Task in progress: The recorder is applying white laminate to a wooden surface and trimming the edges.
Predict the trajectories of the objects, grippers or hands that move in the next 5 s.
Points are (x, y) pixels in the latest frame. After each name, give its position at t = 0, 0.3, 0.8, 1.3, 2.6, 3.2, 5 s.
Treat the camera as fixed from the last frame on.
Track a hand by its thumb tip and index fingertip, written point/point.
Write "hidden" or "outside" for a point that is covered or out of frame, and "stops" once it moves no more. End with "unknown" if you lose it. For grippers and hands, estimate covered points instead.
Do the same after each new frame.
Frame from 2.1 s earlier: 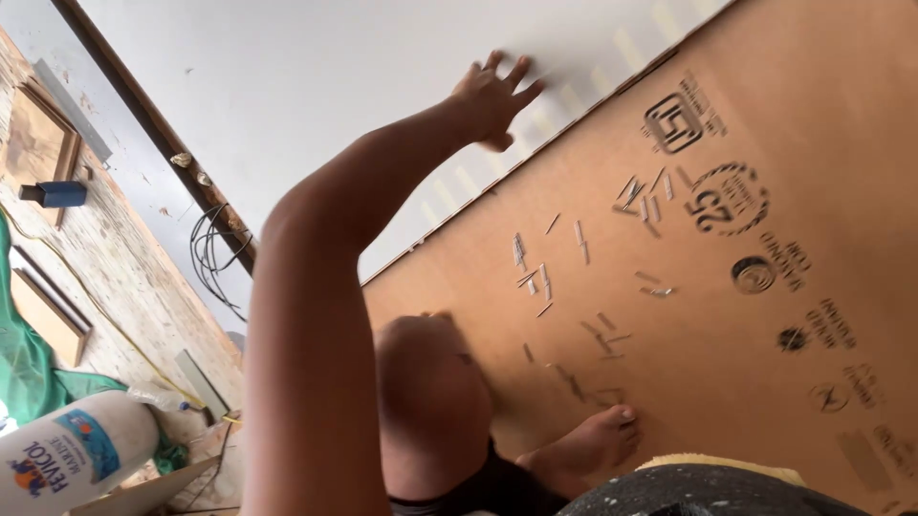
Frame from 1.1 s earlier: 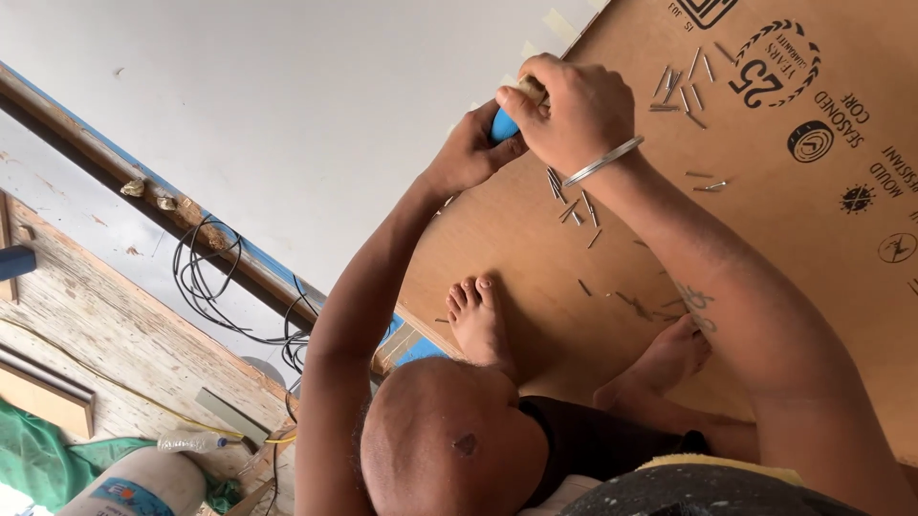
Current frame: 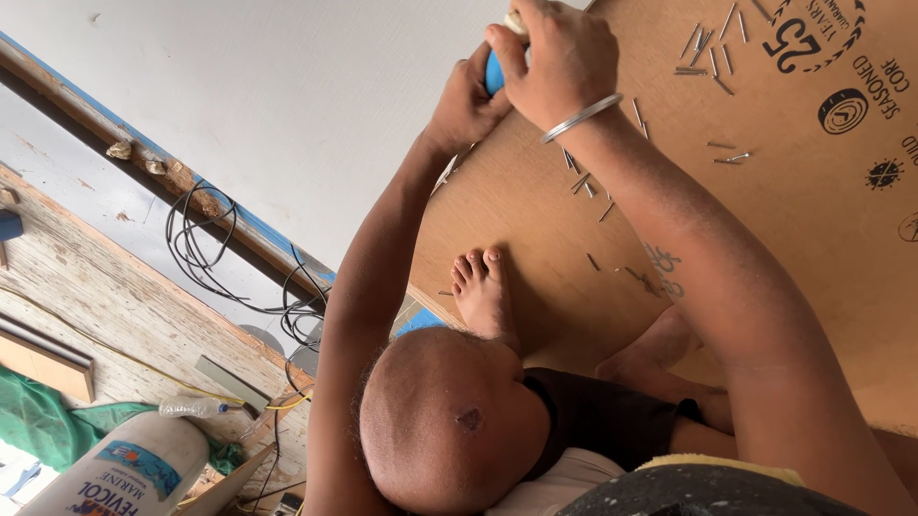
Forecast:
chisel with blue and red handle: (495, 75) (458, 105) (507, 72) (482, 101) (493, 85) (460, 95) hidden
left hand: (532, 87)/(523, 60) (503, 109)/(493, 98) (547, 86)/(539, 53) (518, 105)/(507, 84) (532, 98)/(522, 61) (501, 100)/(492, 77) (523, 234)/(520, 219)
right hand: (498, 28)/(518, 24) (456, 64)/(482, 46) (522, 16)/(543, 34) (484, 53)/(503, 58) (507, 32)/(524, 56) (464, 47)/(484, 62) unknown

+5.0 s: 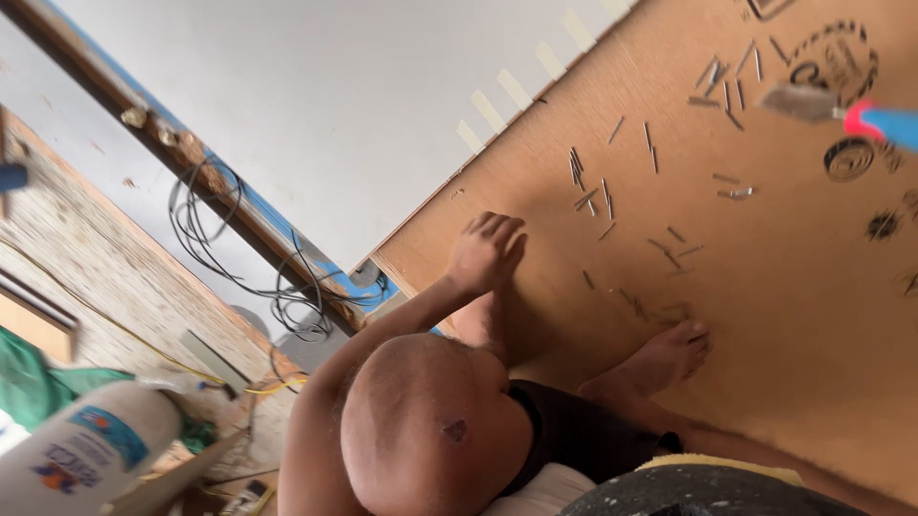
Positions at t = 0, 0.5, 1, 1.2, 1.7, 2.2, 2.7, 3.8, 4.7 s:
chisel with blue and red handle: hidden (783, 185) (537, 161) (536, 152) (535, 148) (531, 143) (526, 142) (496, 168) (499, 168)
left hand: (520, 235)/(519, 220) (598, 227)/(604, 228) (496, 169)/(526, 168) (490, 162)/(522, 164) (487, 161)/(519, 164) (490, 160)/(518, 162) (487, 163)/(512, 165) (460, 185)/(489, 187) (464, 185)/(491, 186)

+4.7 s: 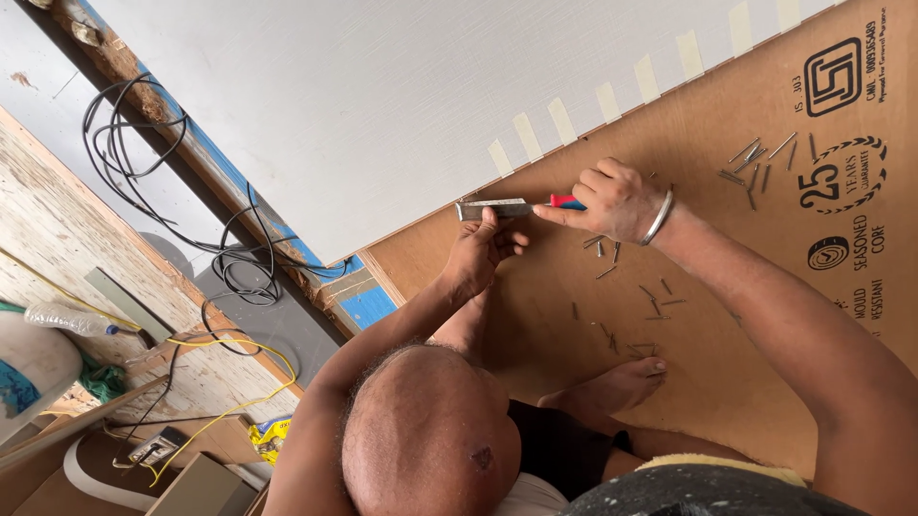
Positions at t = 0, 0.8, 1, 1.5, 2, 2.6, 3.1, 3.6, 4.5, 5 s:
chisel with blue and red handle: (544, 206) (699, 277) (711, 284) (771, 304) (783, 326) (769, 342) stops
strip of masking tape: (499, 158) (499, 158) (499, 158) (499, 158) (499, 158) (499, 158) hidden hidden (515, 179) (530, 185)
left hand: (491, 204)/(520, 212) (458, 220)/(459, 210) (464, 208)/(450, 202) (454, 231)/(444, 217) (542, 312)/(526, 309) (516, 186)/(516, 179) (487, 138)/(486, 131) (488, 143)/(487, 142) (505, 187)/(499, 184) (533, 229)/(529, 200)
right hand: (572, 196)/(535, 207) (727, 307)/(700, 286) (738, 318)/(714, 298) (789, 344)/(778, 314) (787, 350)/(800, 324) (779, 340)/(783, 336) (770, 320)/(774, 317) (761, 299)/(762, 295) (757, 307)/(761, 304) (527, 175)/(538, 178)

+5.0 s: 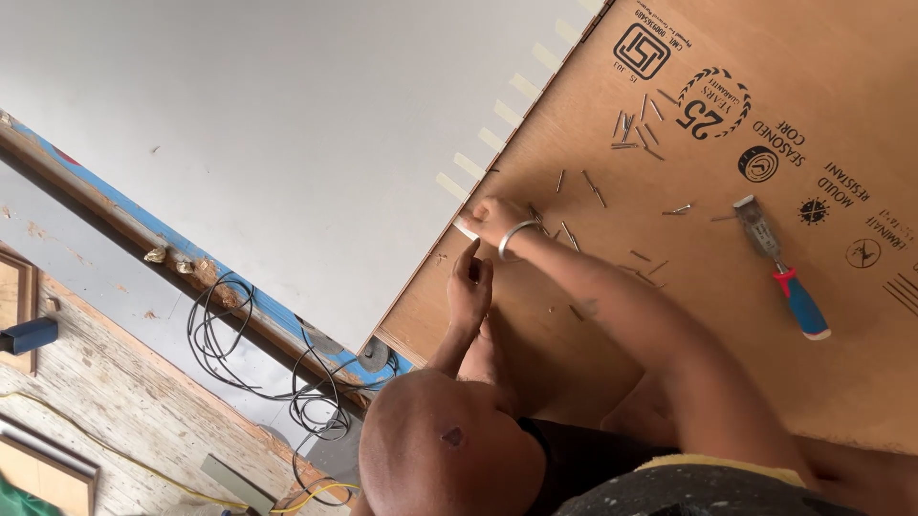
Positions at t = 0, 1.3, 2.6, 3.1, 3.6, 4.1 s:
strip of masking tape: (452, 188) (452, 188) hidden hidden hidden (476, 224)
left hand: (486, 261)/(476, 242) (421, 262)/(442, 244) (424, 255)/(439, 247) (423, 255)/(432, 251) (420, 258)/(432, 249) (425, 261)/(441, 253)
right hand: (465, 225)/(480, 225) (472, 241)/(467, 234) (443, 187)/(444, 188) (443, 184)/(442, 183) (433, 185)/(435, 181) (482, 234)/(484, 228)

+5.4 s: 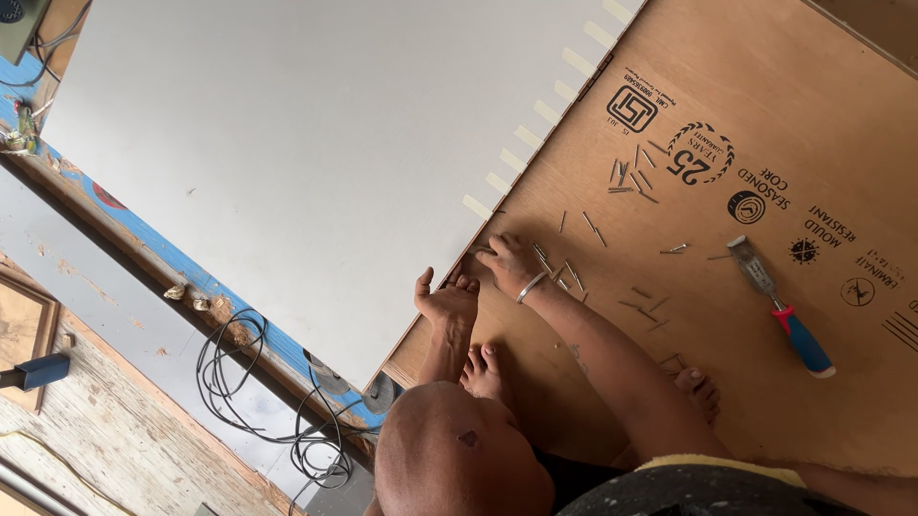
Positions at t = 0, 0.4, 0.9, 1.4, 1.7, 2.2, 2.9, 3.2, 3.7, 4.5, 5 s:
strip of masking tape: (476, 206) (476, 206) (476, 206) (476, 206) (468, 204) hidden hidden hidden (473, 212) (495, 228) (490, 252)
left hand: (429, 272)/(454, 268) (436, 282)/(449, 273) (444, 271)/(457, 257) (445, 267)/(460, 254) (443, 263)/(456, 256) (443, 264)/(458, 252) (440, 266)/(455, 253) (442, 268)/(456, 257) (446, 268)/(460, 259) (443, 263)/(460, 252) (441, 256)/(466, 241)
right hand: (497, 260)/(483, 253) (503, 223)/(513, 234) (485, 198)/(494, 209) (491, 205)/(484, 209) (452, 204)/(457, 200) (456, 202)/(455, 204) (453, 206)/(454, 201) (454, 207)/(455, 204) (463, 209)/(460, 190) (507, 241)/(497, 236) (498, 243)/(492, 239)

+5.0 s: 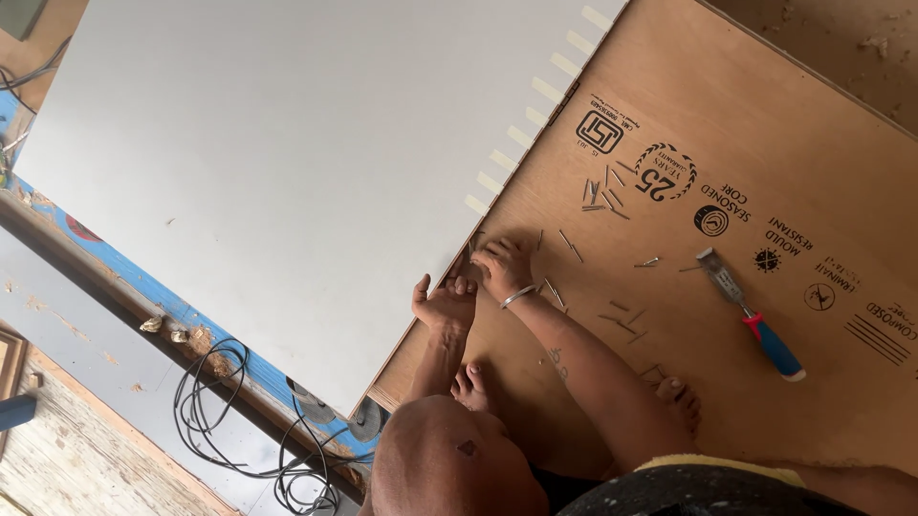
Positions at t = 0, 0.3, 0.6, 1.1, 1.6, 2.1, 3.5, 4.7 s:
strip of masking tape: (475, 271) (474, 273) (476, 276) (479, 254) (495, 256) hidden hidden hidden
right hand: (482, 261)/(477, 258) (486, 265)/(476, 261) (481, 265)/(476, 266) (482, 256)/(489, 254) (509, 241)/(507, 230) (480, 199)/(479, 200) (483, 202)/(487, 200) (494, 229)/(486, 224)

